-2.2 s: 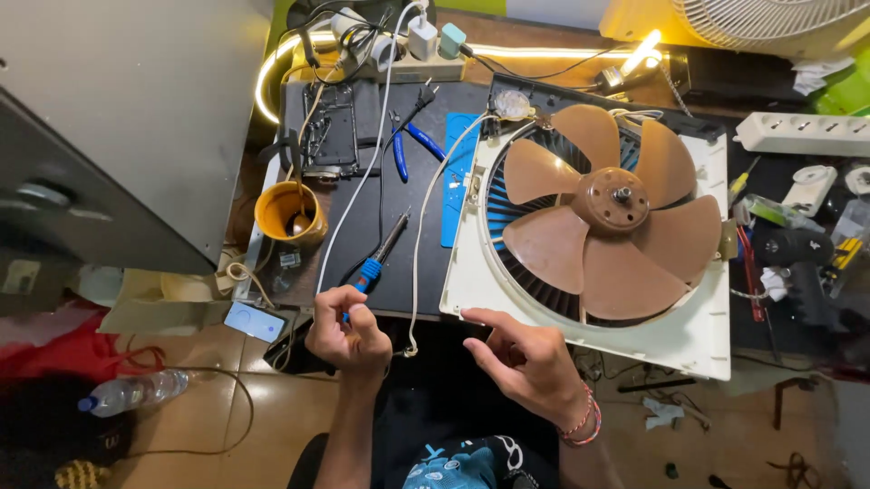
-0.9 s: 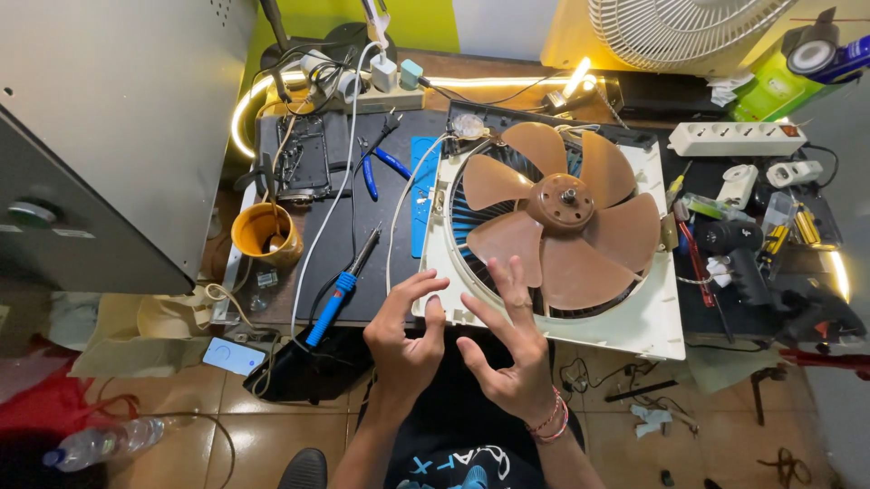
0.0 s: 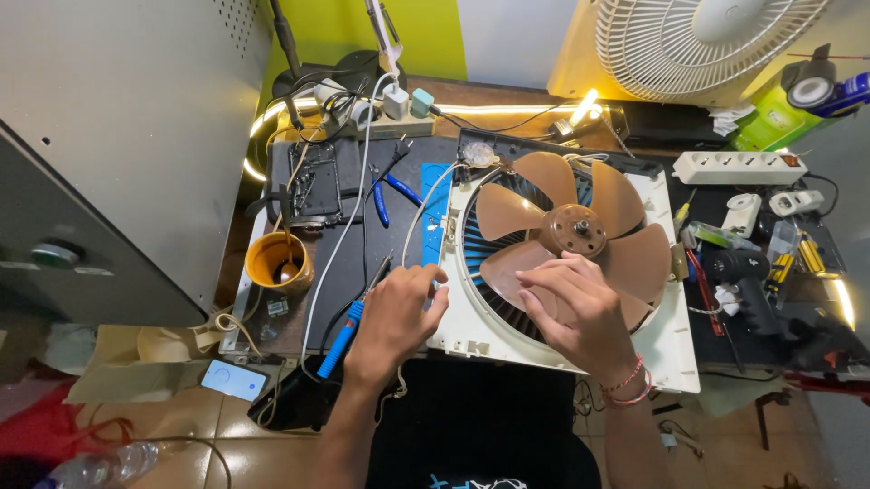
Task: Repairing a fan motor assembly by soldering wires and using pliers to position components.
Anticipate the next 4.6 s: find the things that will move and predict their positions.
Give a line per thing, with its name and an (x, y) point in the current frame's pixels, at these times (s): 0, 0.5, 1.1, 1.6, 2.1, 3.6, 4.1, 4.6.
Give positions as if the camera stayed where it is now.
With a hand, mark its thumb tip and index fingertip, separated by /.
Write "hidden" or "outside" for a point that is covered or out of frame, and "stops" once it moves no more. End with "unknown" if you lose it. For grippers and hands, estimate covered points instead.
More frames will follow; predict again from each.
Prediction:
blue soldering iron: (356, 311) (356, 311) (356, 311) (375, 279) (370, 292) (372, 279) (376, 280) (384, 281)
left hand: (443, 290)/(441, 285) (340, 243)/(343, 240) (272, 164)/(264, 118) (348, 294)/(352, 251) (348, 335)/(339, 281) (371, 301)/(362, 273) (375, 303)/(365, 275) (382, 299)/(371, 273)
right hand: (520, 293)/(517, 282) (469, 282)/(463, 273) (442, 183)/(428, 168) (445, 226)/(440, 214) (450, 290)/(446, 279) (398, 333)/(392, 316) (403, 322)/(396, 307) (415, 324)/(409, 308)

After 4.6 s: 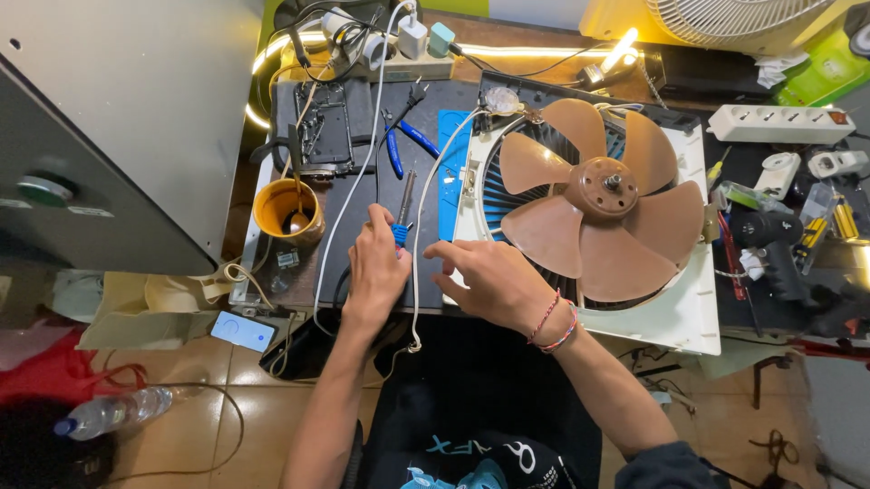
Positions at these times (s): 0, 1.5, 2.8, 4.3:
blue soldering iron: (400, 232) (606, 274) (588, 143) (578, 153)
white fan power cord: (419, 221) (419, 221) (419, 221) (462, 169)
left hand: (398, 251)/(388, 223) (585, 284)/(549, 252) (498, 165)/(476, 150) (494, 206)/(517, 198)
right hand: (438, 277)/(432, 260) (592, 302)/(587, 286) (581, 184)/(585, 158) (571, 193)/(571, 168)

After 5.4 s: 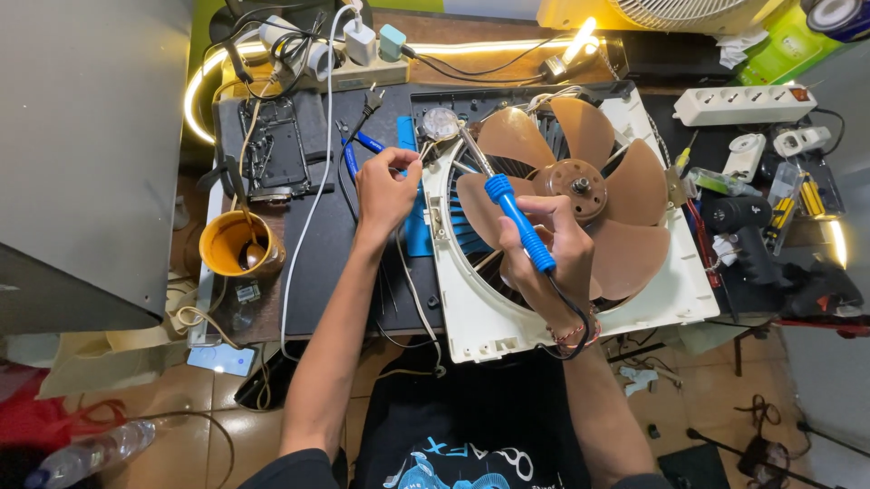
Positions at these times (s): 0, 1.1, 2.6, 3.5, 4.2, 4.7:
blue soldering iron: (500, 190) (476, 91) (541, 200) (423, 199) (368, 166) (386, 172)
white fan power cord: (398, 238) (404, 254) (410, 267) (411, 237) stops
left hand: (419, 165)/(419, 159) (435, 149)/(431, 146) (397, 193)/(395, 186) (190, 72)/(213, 45) (258, 78)/(269, 47) (253, 93)/(256, 50)
right hand: (503, 218)/(520, 208) (454, 143)/(464, 148) (532, 241)/(522, 278) (391, 250)/(406, 273) (331, 226)/(346, 238) (352, 235)/(366, 245)

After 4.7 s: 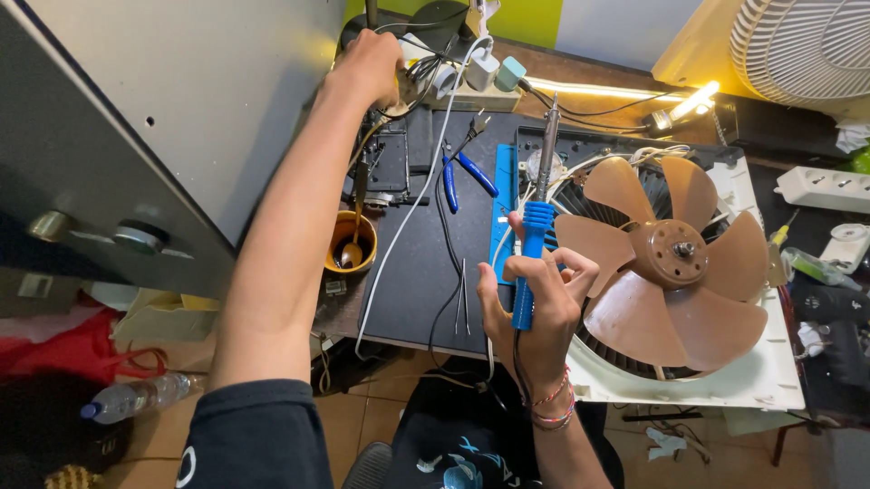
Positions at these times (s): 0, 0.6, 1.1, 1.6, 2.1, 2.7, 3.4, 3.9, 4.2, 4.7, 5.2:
blue soldering iron: (537, 217) (601, 258) (722, 300) (738, 303) (730, 303) (738, 300) (692, 277) (691, 299) (688, 296) (657, 267) (640, 247)
white fan power cord: (495, 255) (495, 255) (495, 255) (486, 283) (487, 286) (485, 286) stops
left hand: (384, 105)/(394, 66) (486, 114)/(486, 105) (501, 250)/(503, 245) (511, 245)/(514, 238) (514, 242)/(520, 237) (523, 229)/(517, 233) (518, 213)/(517, 208) (513, 220)/(513, 213) (518, 218)/(518, 211) (520, 215)/(520, 208) (531, 203)/(524, 199)
right hand: (486, 268)/(505, 282) (533, 294)/(553, 314) (645, 323)/(657, 349) (678, 330)/(686, 364) (680, 331)/(682, 352) (665, 325)/(694, 359) (652, 309)/(660, 335) (650, 330)/(659, 358) (629, 323)/(658, 355) (612, 302)/(619, 317) (617, 284)/(603, 293)

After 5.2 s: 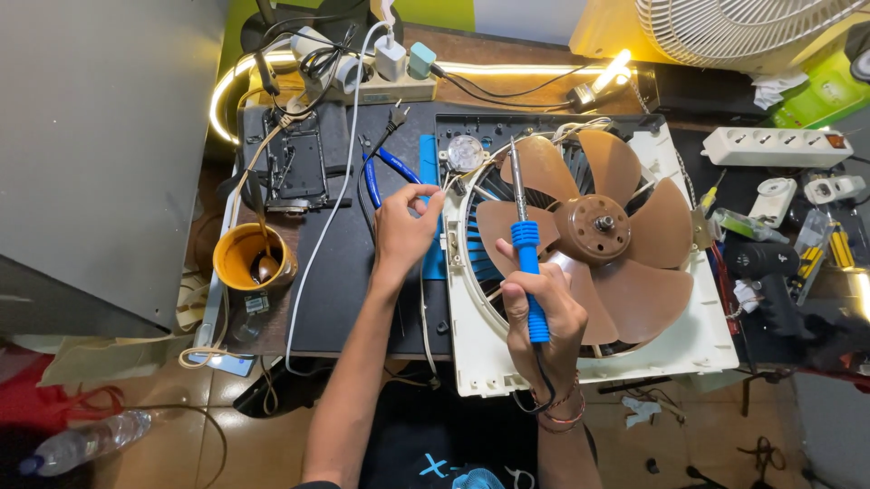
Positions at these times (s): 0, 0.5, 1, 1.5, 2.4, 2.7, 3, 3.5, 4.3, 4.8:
blue soldering iron: (525, 235) (521, 232) (530, 234) (543, 240) (519, 241) (494, 243) (489, 243) (503, 235) stops
right hand: (503, 278)/(496, 287) (506, 276)/(496, 280) (517, 279)/(507, 272) (531, 283)/(566, 277) (512, 285)/(538, 281) (496, 282)/(516, 279) (491, 281)/(510, 279) (503, 277)/(523, 272) (502, 268)/(517, 261) (503, 270)/(517, 262)

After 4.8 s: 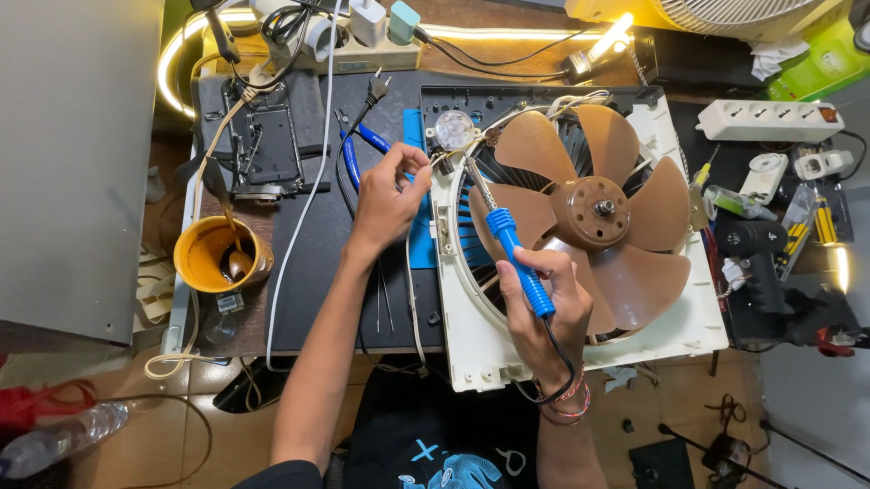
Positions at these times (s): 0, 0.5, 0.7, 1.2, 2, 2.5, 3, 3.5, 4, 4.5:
blue soldering iron: (500, 224) (510, 223) (514, 221) (490, 212) (470, 217) (477, 223) (473, 219) (486, 225) (503, 217) (511, 204)
white fan power cord: (408, 255) (409, 250) (405, 248) (403, 249) (400, 251) (398, 254) (399, 254) (400, 256) (400, 243) (398, 240)
right hand: (503, 267)/(519, 258) (511, 266)/(528, 257) (514, 266)/(530, 257) (495, 255)/(507, 247) (477, 253)/(490, 248) (484, 260)/(496, 256) (480, 258)/(492, 253) (491, 262)/(503, 257) (512, 249)/(525, 244) (529, 234)/(543, 230)

